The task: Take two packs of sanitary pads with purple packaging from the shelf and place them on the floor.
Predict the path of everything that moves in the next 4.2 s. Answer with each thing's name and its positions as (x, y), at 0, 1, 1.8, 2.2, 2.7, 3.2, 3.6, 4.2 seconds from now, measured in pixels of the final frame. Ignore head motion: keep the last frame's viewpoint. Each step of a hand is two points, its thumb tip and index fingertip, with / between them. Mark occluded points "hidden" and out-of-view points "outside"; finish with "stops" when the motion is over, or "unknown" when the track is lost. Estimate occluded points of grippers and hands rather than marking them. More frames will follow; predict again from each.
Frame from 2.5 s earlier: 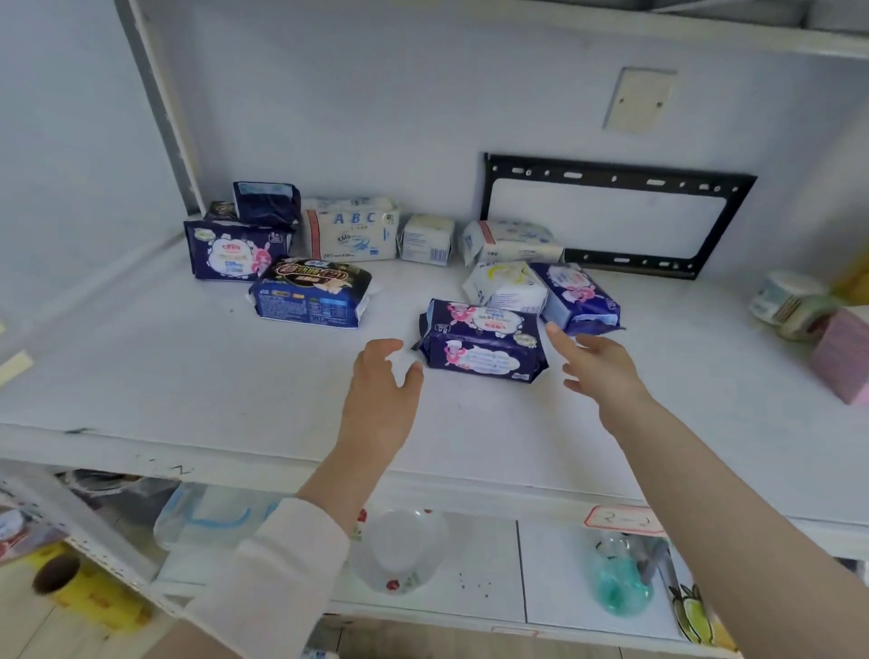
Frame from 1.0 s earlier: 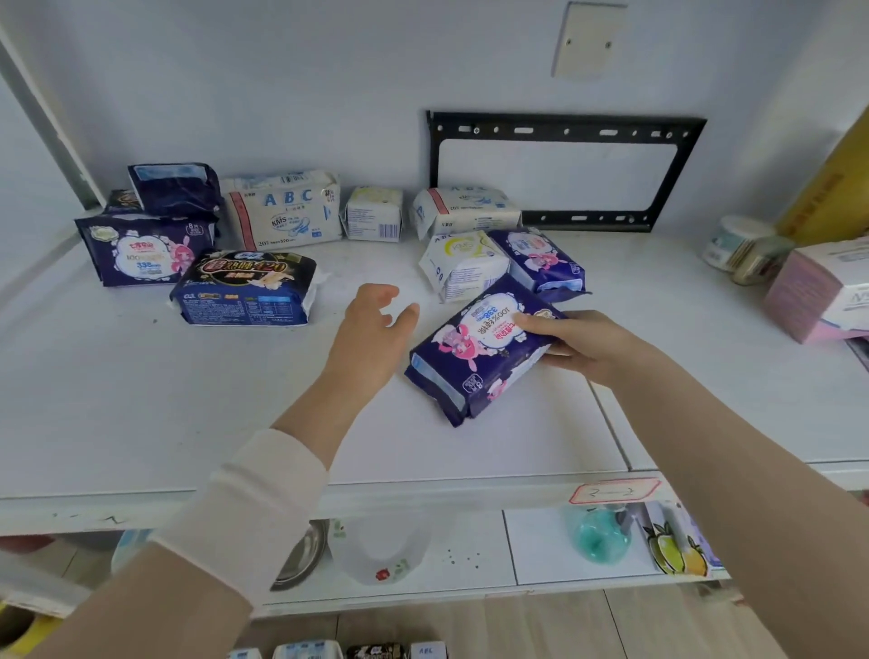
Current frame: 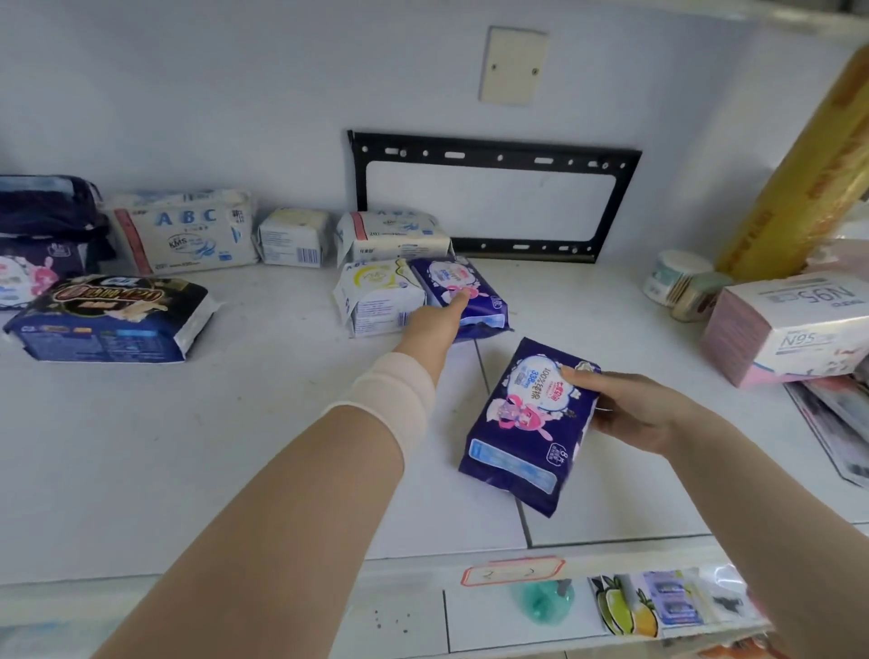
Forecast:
purple pad pack: (532, 424) (535, 419) (623, 403) (630, 426) (614, 584) outside outside outside
purple pad pack: (459, 294) (466, 300) (491, 318) (505, 371) (421, 546) outside outside outside
left hand: (468, 286)/(444, 317) (467, 297)/(444, 313) (504, 319)/(477, 323) (494, 383)/(489, 366) (393, 613)/(391, 484) outside outside outside
right hand: (558, 375)/(556, 381) (561, 378)/(572, 419) (623, 390)/(622, 405) (640, 397)/(628, 395) (642, 515)/(618, 505) outside/(574, 632) outside outside

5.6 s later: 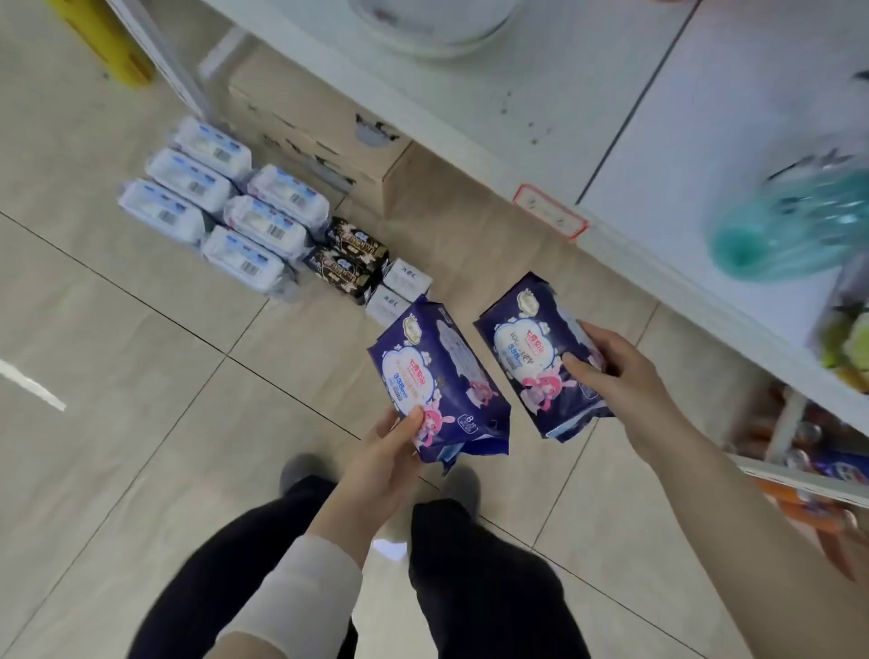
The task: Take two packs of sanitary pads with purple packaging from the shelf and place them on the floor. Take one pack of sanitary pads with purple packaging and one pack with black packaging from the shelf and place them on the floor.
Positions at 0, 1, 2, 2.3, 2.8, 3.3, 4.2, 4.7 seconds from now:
purple pad pack: (543, 356) (458, 319) (456, 319) (456, 319) (456, 319) (456, 319) (454, 320) (450, 325)
purple pad pack: (439, 382) (429, 369) (439, 369) (438, 368) (437, 351) stops
left hand: (431, 408)/(429, 397) (424, 386)/(429, 376) (436, 384)/(439, 370) (435, 384)/(438, 369) (424, 381)/(421, 370) (423, 370)/(423, 357) (426, 357)/(431, 353) (409, 359)/(411, 358)
right hand: (561, 356)/(572, 322) (463, 335)/(464, 310) (443, 373)/(452, 346) (441, 373)/(450, 345) (440, 363)/(446, 336) (437, 366)/(443, 337) (467, 339)/(472, 314) (469, 334)/(478, 316)

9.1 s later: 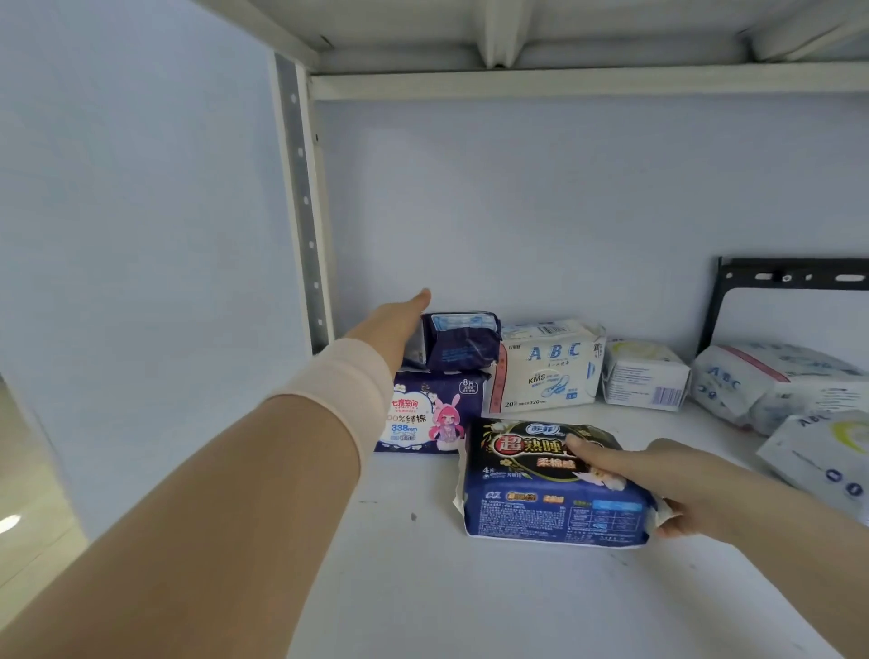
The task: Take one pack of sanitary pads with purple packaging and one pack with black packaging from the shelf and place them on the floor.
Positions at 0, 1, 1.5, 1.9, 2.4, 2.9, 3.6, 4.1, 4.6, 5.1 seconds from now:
purple pad pack: (455, 341) (452, 337) (450, 326) (462, 367) outside hidden hidden hidden hidden hidden
black and blue pad pack: (557, 482) (553, 479) (571, 484) (689, 558) outside hidden hidden hidden hidden hidden
left hand: (434, 286)/(412, 317) (446, 324)/(432, 325) (454, 322)/(446, 321) (462, 355)/(457, 356) outside unknown
right hand: (563, 441)/(601, 478) (547, 449)/(573, 464) (575, 463)/(582, 473) (718, 541)/(685, 522) unknown

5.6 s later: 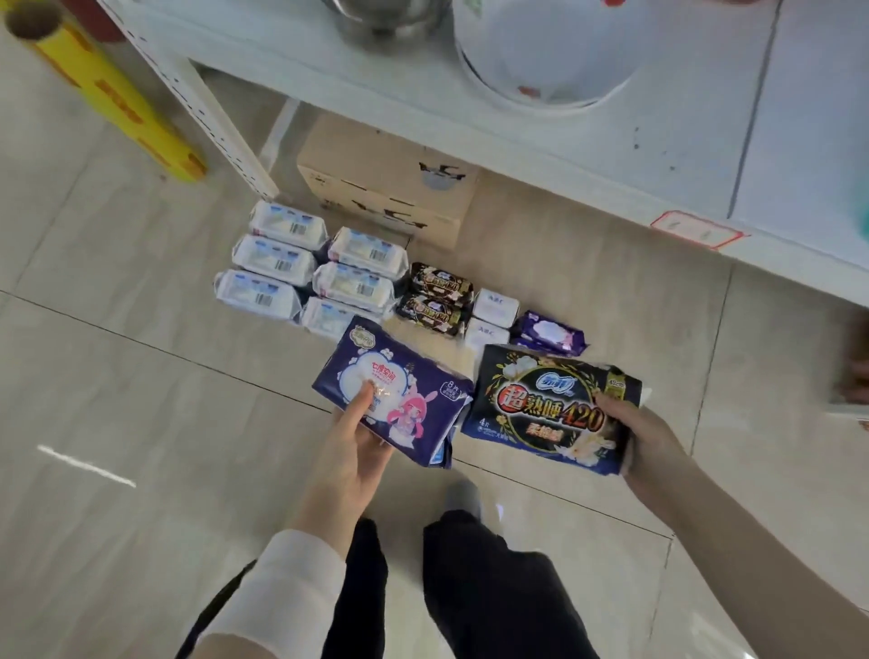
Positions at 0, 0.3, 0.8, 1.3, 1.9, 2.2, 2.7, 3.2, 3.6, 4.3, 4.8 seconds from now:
purple pad pack: (394, 390) (375, 383) (371, 385) (370, 391) (380, 393) (392, 392) (453, 402) (518, 406) (537, 400) (533, 391) (531, 390)
black and blue pad pack: (553, 409) (478, 375) (429, 354) (421, 344) (422, 338) (417, 343) stops
left hand: (381, 384)/(380, 364) (361, 374)/(370, 366) (360, 384)/(368, 373) (361, 394)/(370, 379) (372, 398)/(379, 383) (382, 396)/(386, 380) (447, 405)/(444, 380) (478, 396)/(477, 381) (482, 396)/(481, 383) (487, 404)/(486, 384) (482, 406)/(486, 381)
right hand: (590, 401)/(569, 385) (492, 375)/(495, 359) (438, 360)/(449, 336) (433, 363)/(440, 339) (435, 360)/(449, 338) (426, 360)/(441, 341) (469, 420)/(474, 392) (532, 422)/(541, 396) (550, 416)/(558, 391) (544, 409)/(560, 389) (543, 408)/(556, 391)

